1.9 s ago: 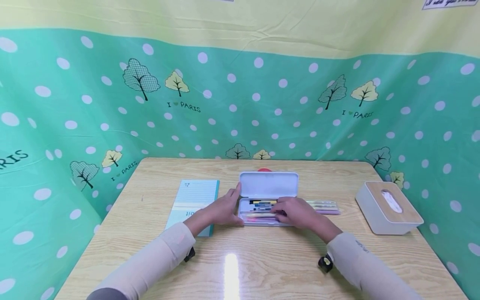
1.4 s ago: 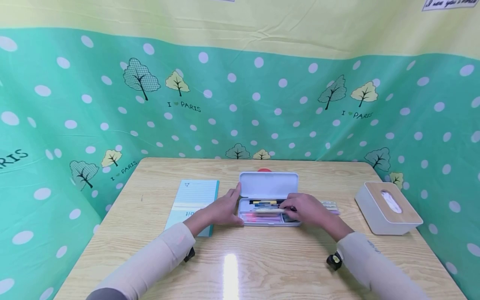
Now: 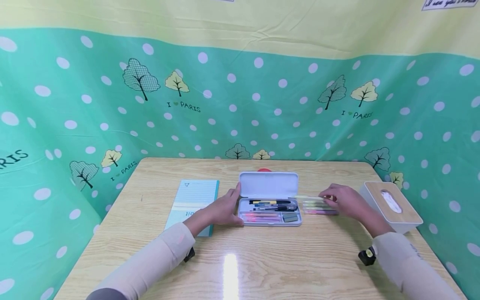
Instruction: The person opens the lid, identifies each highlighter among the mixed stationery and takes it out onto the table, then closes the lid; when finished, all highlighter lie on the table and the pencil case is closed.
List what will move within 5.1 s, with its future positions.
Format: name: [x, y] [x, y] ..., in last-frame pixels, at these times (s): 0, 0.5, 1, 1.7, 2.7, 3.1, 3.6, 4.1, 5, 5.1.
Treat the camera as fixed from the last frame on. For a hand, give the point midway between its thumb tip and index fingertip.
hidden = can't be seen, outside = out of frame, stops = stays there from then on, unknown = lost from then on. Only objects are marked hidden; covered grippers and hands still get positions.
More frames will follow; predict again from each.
right hand: [321, 200] [326, 201] [327, 200] [327, 201] [308, 201] [292, 209] [274, 216] [270, 220] stops

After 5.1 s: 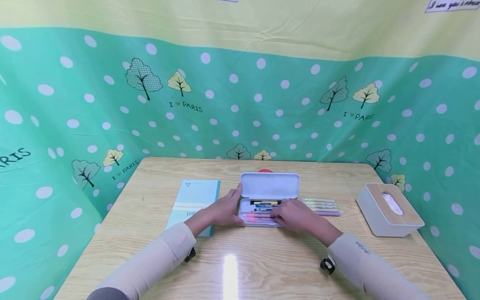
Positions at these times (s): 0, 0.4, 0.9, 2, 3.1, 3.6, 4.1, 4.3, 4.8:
purple highlighter: [263, 217] [263, 217] [263, 217] [267, 217] [289, 209] [307, 208] [321, 214] [322, 216] [325, 217]
right hand: [270, 221] [271, 220] [270, 220] [271, 219] [298, 210] [321, 212] [333, 219] [336, 220] [337, 220]

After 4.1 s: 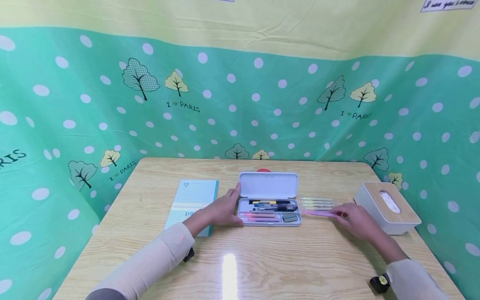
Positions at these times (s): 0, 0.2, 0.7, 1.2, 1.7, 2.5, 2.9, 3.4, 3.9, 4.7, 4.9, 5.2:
light pink highlighter: [262, 220] [262, 220] [262, 220] [262, 220] [262, 220] [262, 220] [262, 220] [261, 219] [265, 216] [294, 203] [305, 198] [315, 195]
right hand: [331, 218] [334, 219] [335, 219] [335, 216] [314, 210] [273, 220] [271, 222] [270, 222] [273, 219] [303, 207] [313, 203] [324, 198]

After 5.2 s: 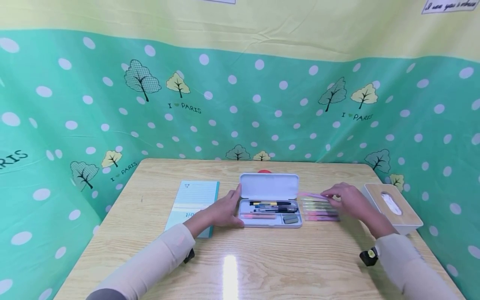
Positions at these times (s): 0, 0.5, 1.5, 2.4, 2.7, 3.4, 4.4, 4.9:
right hand: [324, 199] [328, 199] [325, 199] [317, 199] [307, 202] [277, 216] [269, 222] [268, 221]

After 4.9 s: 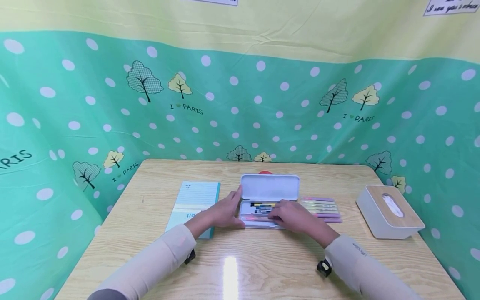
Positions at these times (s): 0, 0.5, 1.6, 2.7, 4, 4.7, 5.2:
coral pink highlighter: [260, 218] [261, 220] [280, 214] [320, 215] [326, 223] stops
right hand: [268, 222] [271, 224] [291, 216] [326, 219] [338, 227] [336, 219] [321, 199]

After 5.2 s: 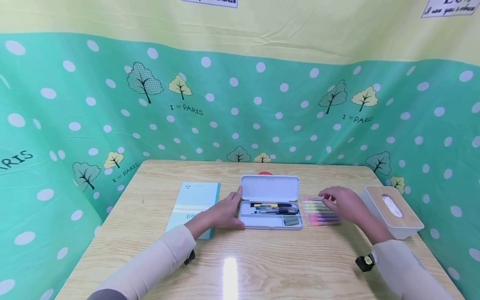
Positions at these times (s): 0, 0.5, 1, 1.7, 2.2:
white pencil case with hinged lid: [270, 187] [270, 187] [270, 187] [271, 189] [270, 197]
right hand: [320, 200] [302, 183] [297, 181] [299, 183] [300, 199]

